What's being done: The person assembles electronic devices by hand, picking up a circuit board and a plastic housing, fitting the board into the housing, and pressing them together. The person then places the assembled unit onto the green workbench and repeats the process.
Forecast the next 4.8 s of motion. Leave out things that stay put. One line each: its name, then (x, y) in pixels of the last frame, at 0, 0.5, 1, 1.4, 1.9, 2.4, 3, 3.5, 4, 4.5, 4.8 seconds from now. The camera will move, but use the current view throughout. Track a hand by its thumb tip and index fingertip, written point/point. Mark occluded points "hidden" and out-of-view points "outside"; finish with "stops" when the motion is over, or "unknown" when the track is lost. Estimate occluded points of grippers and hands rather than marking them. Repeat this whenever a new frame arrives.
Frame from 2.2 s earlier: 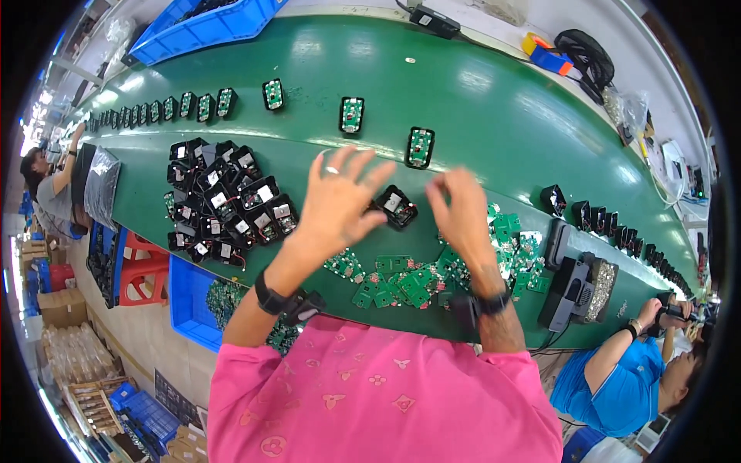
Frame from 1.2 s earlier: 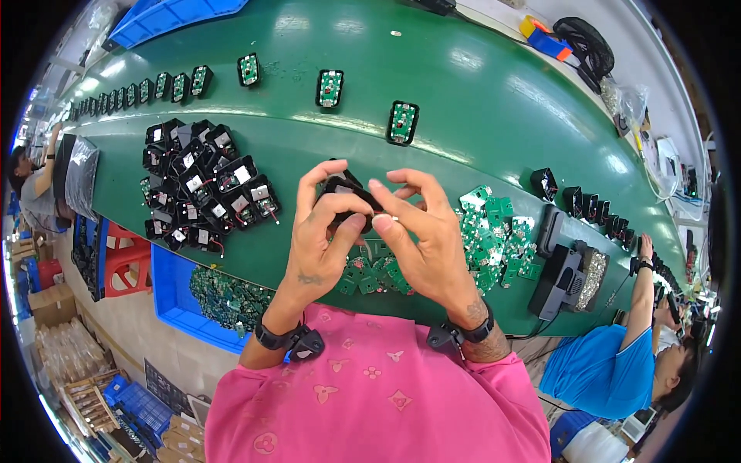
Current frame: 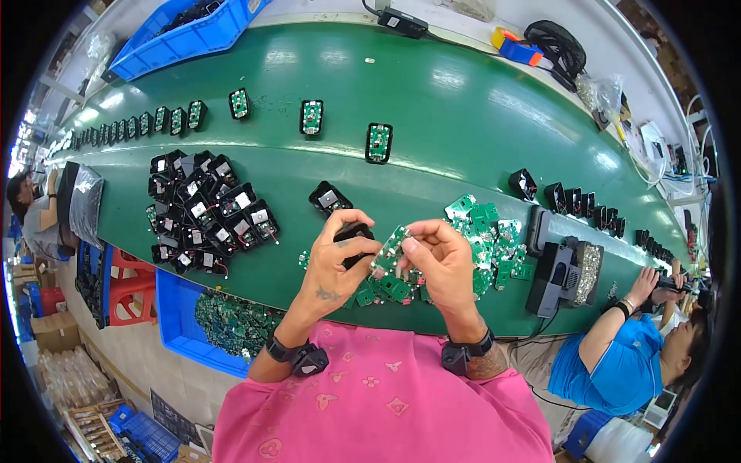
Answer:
black plastic housing: (353, 241) (360, 235) (378, 236) (387, 236) (392, 230) (388, 227) (392, 222) (405, 234) (391, 221) (391, 225) (379, 221)
green circuit board: (390, 250) (388, 244) (389, 244) (388, 245) (390, 239) (401, 229) (406, 238) (406, 240) (386, 238) (391, 229) (381, 224)
left hand: (373, 258)/(378, 250) (382, 266)/(366, 206) (384, 259)/(379, 209) (393, 258)/(392, 214) (399, 248)/(393, 207) (394, 242)/(388, 199) (405, 250)/(389, 198) (405, 261)/(404, 201) (405, 259)/(392, 193) (391, 247)/(390, 196) (395, 236)/(384, 194)
right hand: (408, 241)/(407, 229) (404, 244)/(406, 237) (401, 251)/(406, 230) (398, 248)/(398, 238) (400, 241)/(399, 235) (417, 235)/(424, 210) (413, 245)/(414, 239) (422, 234)/(423, 231) (403, 233)/(408, 228) (402, 226)/(402, 219) (389, 229)/(387, 224)

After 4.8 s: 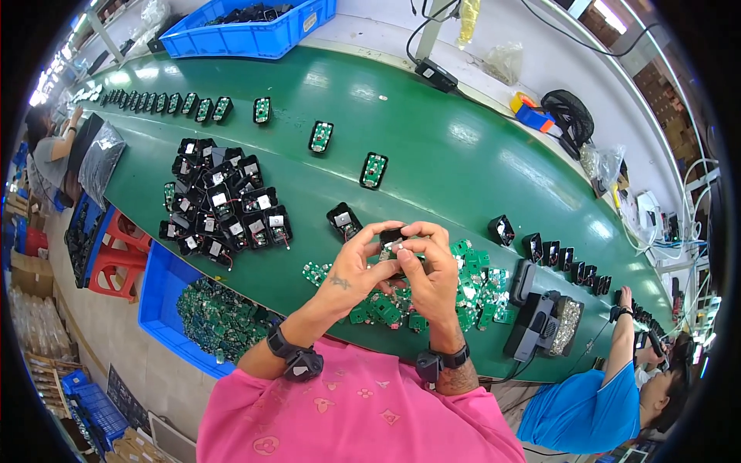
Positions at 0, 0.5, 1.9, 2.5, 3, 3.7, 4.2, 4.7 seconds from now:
black plastic housing: (393, 245) (384, 232) (373, 232) (374, 236) (370, 228) (392, 249) (399, 247) (392, 255)
green circuit board: (393, 249) (391, 244) (382, 251) (384, 258) (377, 241) (405, 264) (396, 262) (390, 258)
left hand: (403, 261)/(398, 224) (383, 254)/(385, 215) (374, 262)/(376, 222) (371, 263)/(388, 234) (372, 250)/(373, 211) (387, 275)/(407, 239) (375, 261)/(396, 220) (385, 256)/(392, 232)
right hand: (399, 254)/(397, 250) (401, 262)/(403, 254) (389, 264)/(392, 263) (387, 269)/(392, 269) (392, 266)/(399, 261) (413, 262)/(411, 276) (402, 267)/(404, 276) (400, 258)/(407, 258)

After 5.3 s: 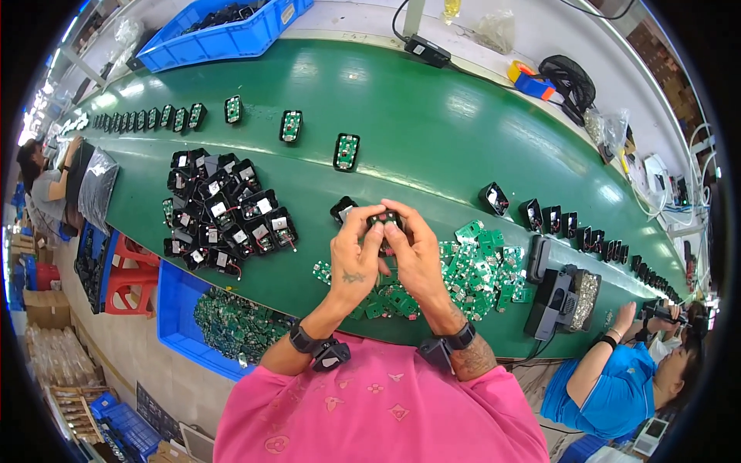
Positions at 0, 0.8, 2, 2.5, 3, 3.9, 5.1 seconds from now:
black plastic housing: (386, 229) (381, 199) (368, 155) stops
green circuit board: (386, 227) (381, 201) (368, 154) stops
black plastic housing: (344, 210) hidden (351, 226) (375, 241) (386, 241) (399, 239) (400, 222)
green circuit board: hidden hidden (414, 252) (409, 255) (392, 261) (396, 252) (402, 237)
left hand: (378, 226)/(381, 209) (365, 220)/(352, 188) (360, 257)/(357, 223) (385, 255)/(388, 252) (392, 265)/(398, 254) (399, 253)/(398, 224) (394, 241)/(394, 201)
right hand: (388, 226)/(384, 202) (384, 201)/(381, 174) (422, 243)/(412, 242) (421, 255)/(412, 255) (408, 255)/(407, 243) (397, 255)/(395, 238) (410, 247)/(415, 247)

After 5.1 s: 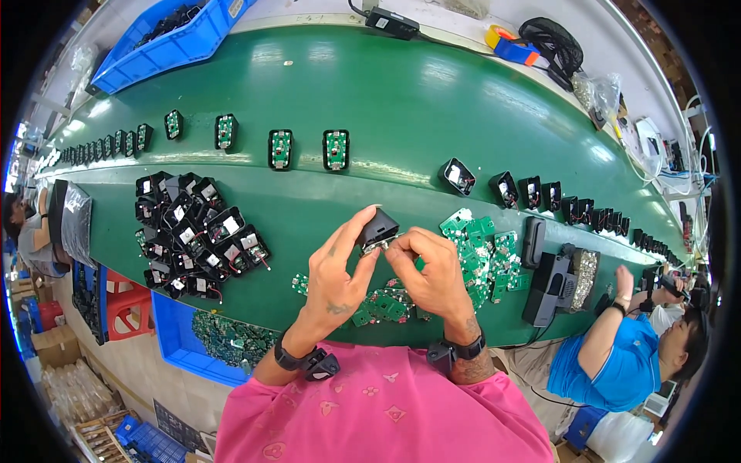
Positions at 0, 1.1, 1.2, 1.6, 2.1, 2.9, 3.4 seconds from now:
black plastic housing: (376, 229) (390, 224) (388, 228) (386, 230) (379, 237) (369, 203) (379, 155)
green circuit board: (380, 244) (414, 236) (402, 250) (389, 246) (378, 240) (368, 202) (377, 155)
left hand: (372, 250)/(366, 207) (388, 252)/(392, 205) (384, 251)/(392, 207) (368, 246)/(376, 203) (365, 235)/(367, 207) (332, 210)/(335, 190) (296, 280)/(297, 265)
right hand: (391, 254)/(396, 253) (420, 239)/(419, 255) (408, 252)/(418, 269) (396, 244)/(406, 261) (389, 237)/(398, 234) (375, 195)/(364, 188) (376, 153)/(378, 141)

